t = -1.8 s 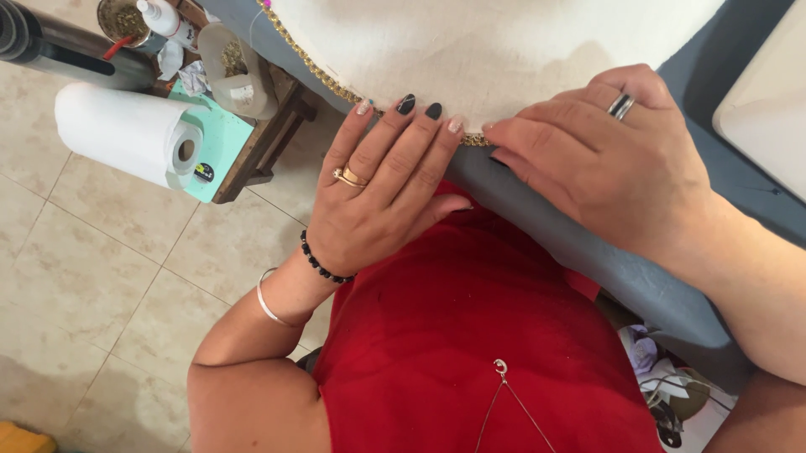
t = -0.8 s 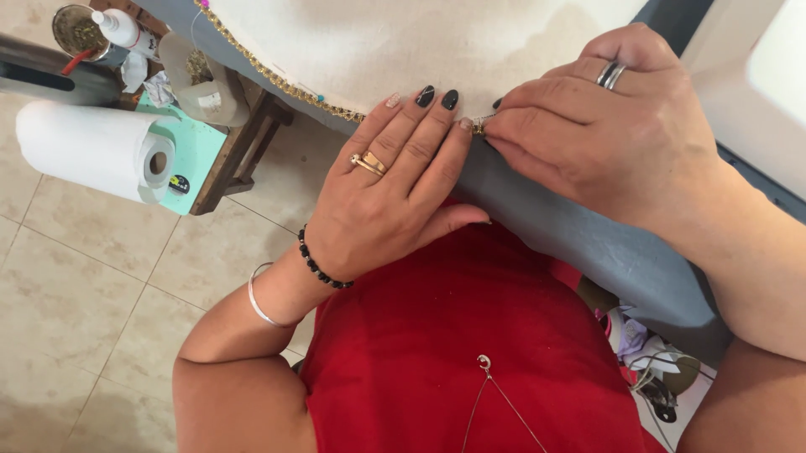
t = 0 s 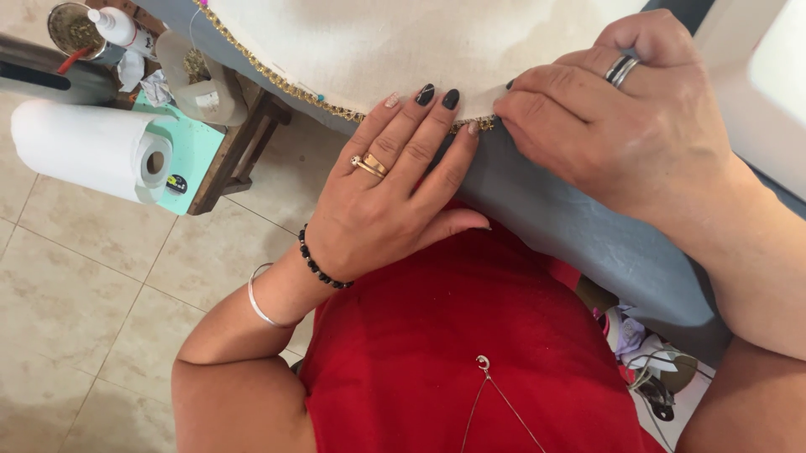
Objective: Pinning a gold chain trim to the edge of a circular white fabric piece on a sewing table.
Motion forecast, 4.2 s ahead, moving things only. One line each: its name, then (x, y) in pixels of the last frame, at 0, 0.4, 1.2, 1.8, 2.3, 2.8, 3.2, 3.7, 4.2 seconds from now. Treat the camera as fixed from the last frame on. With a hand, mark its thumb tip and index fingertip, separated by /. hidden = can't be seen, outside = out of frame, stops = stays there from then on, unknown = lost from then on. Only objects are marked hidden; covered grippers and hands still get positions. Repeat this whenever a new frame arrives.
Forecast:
gold chain trim: (482, 125) (482, 124) (347, 105) (390, 122) (327, 115) (335, 121) (334, 119) (462, 134) (442, 135)
sewing pin: hidden hidden hidden hidden hidden hidden (460, 57) (456, 60) (446, 102)
left hand: (497, 222)/(474, 129) (497, 223)/(473, 128) (515, 222)/(489, 120) (509, 221)/(487, 118) (498, 225)/(471, 121) (490, 231)/(464, 125) (490, 230)/(466, 129) (482, 234)/(442, 146) (448, 224)/(419, 124)
right hand: (511, 81)/(514, 99) (510, 81)/(512, 100) (730, 98)/(760, 81) (794, 247)/(784, 223) (708, 201)/(722, 203) (710, 203)/(706, 200) (492, 72)/(467, 63) (474, 69)/(461, 67) (470, 104)/(455, 98)

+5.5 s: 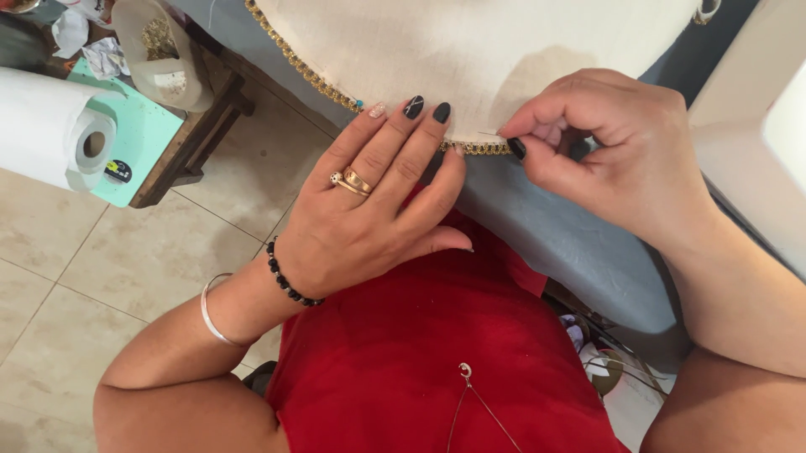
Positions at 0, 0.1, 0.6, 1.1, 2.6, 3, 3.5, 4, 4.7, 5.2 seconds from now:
gold chain trim: (481, 148) (482, 150) (496, 153) (472, 154) (495, 157) (480, 157) (478, 157) (471, 155) (466, 152) (463, 150)
sewing pin: (491, 133) (491, 134) (506, 133) (538, 114) (497, 130) hidden hidden hidden (477, 145) (475, 145)
left hand: (486, 251)/(454, 153) (484, 249)/(456, 152) (472, 249)/(468, 152) (451, 244)/(438, 155) (481, 247)/(465, 143) (478, 247)/(462, 145) (477, 243)/(462, 143) (480, 242)/(461, 144) (470, 249)/(450, 168) (466, 253)/(448, 174)
right hand: (528, 133)/(514, 135) (528, 132)/(513, 135) (538, 129)/(528, 123) (530, 151)/(512, 135) (526, 125)/(504, 123) (536, 129)/(506, 137) (511, 124)/(496, 136) (508, 128)/(492, 140) (495, 145)/(498, 134) (492, 136)/(497, 144)

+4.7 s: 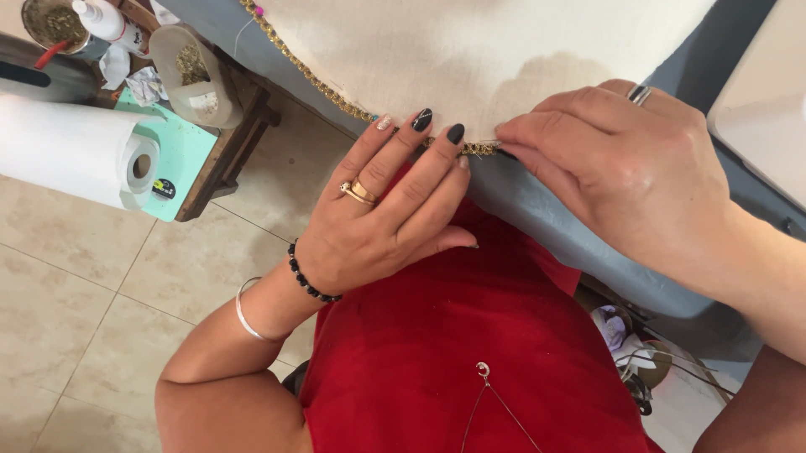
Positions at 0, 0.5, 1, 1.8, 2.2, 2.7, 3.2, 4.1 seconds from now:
circular white fabric piece: (466, 53) (468, 49) (465, 50) (539, 55) outside outside outside outside
gold chain trim: (479, 148) (474, 147) (466, 147) (498, 163) (403, 150) (412, 117) (329, 53) (305, 33)
sewing pin: (489, 141) (486, 141) (472, 140) (480, 156) hidden hidden hidden hidden
left hand: (487, 244)/(464, 165) (484, 248)/(462, 171) (483, 246)/(460, 170) (477, 224)/(445, 171) outside unknown
right hand: (508, 139)/(510, 128) (505, 130)/(510, 138) (502, 125)/(497, 140) (521, 208)/(536, 152) (659, 150)/(607, 103) (652, 128)/(583, 111) (491, 136)/(488, 127) (434, 61)/(447, 77)

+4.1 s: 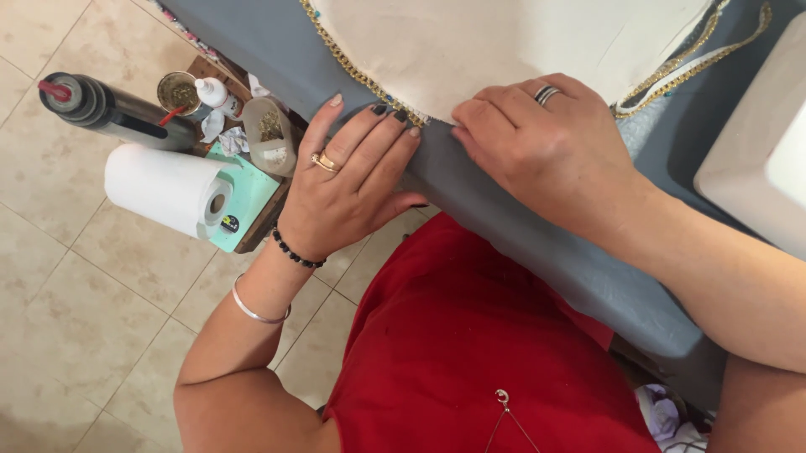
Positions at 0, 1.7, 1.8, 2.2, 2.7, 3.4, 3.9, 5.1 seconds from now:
circular white fabric piece: (485, 40) (502, 81) stops
gold chain trim: (375, 91) (359, 59) (359, 59) (621, 97) (607, 130) (572, 154) (555, 156) (503, 152)
left hand: (438, 199)/(414, 134) (462, 200)/(429, 102) (463, 199)/(428, 103) unknown
right hand: (466, 112)/(474, 123) (689, 59)/(661, 64) unknown

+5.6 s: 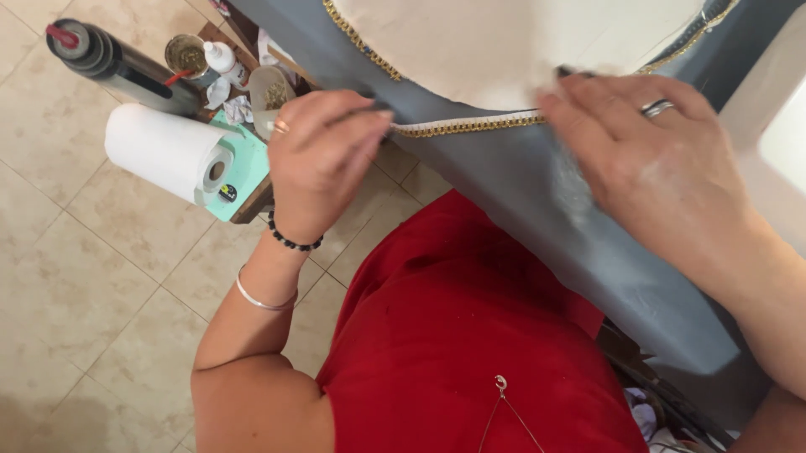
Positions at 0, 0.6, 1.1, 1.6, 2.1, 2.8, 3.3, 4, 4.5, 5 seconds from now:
gold chain trim: (479, 125) (427, 125) (443, 128) (446, 127) (456, 128) (443, 125) (452, 118) (438, 128) (428, 105) (433, 131)
left hand: (377, 123)/(382, 118) (365, 95)/(385, 99) (412, 137)/(412, 129) (396, 97)/(407, 93) (450, 172)/(431, 120) (448, 170)/(429, 127) (459, 174)/(434, 115) (417, 112)/(412, 99) (402, 107)/(390, 101) (413, 120)/(421, 98)
right hand: (596, 119)/(546, 97) (468, 112)/(445, 116) (476, 110)/(460, 112) (503, 129)/(471, 134) (487, 134)/(477, 140) (453, 134)/(456, 124) (483, 116)/(469, 109) (472, 126)/(458, 122) (468, 133)/(441, 126) (478, 147)/(445, 156)

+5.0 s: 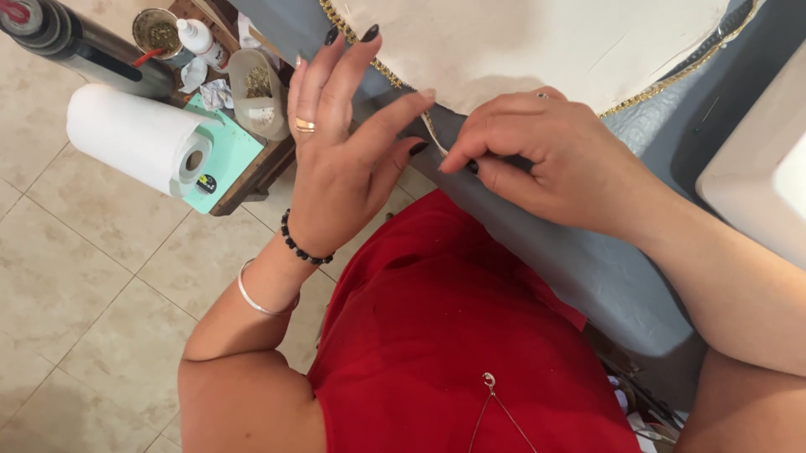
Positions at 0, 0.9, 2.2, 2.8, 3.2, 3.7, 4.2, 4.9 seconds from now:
circular white fabric piece: (529, 44) (529, 44) (504, 24) (504, 34) (504, 36) (504, 19) stops
gold chain trim: (433, 136) (416, 122) (466, 144) (452, 121) (450, 120) (455, 119) (454, 120) (396, 80)
left hand: (416, 130)/(424, 105) (453, 186)/(437, 144) (454, 191)/(439, 134) (458, 185)/(437, 115) stops
right hand: (485, 161)/(449, 171) (466, 150)/(448, 138) (494, 67)/(492, 91) (485, 84)/(493, 112) (510, 81)/(510, 119) (471, 87)/(420, 69) (465, 84)/(417, 72) (464, 84)/(418, 73)

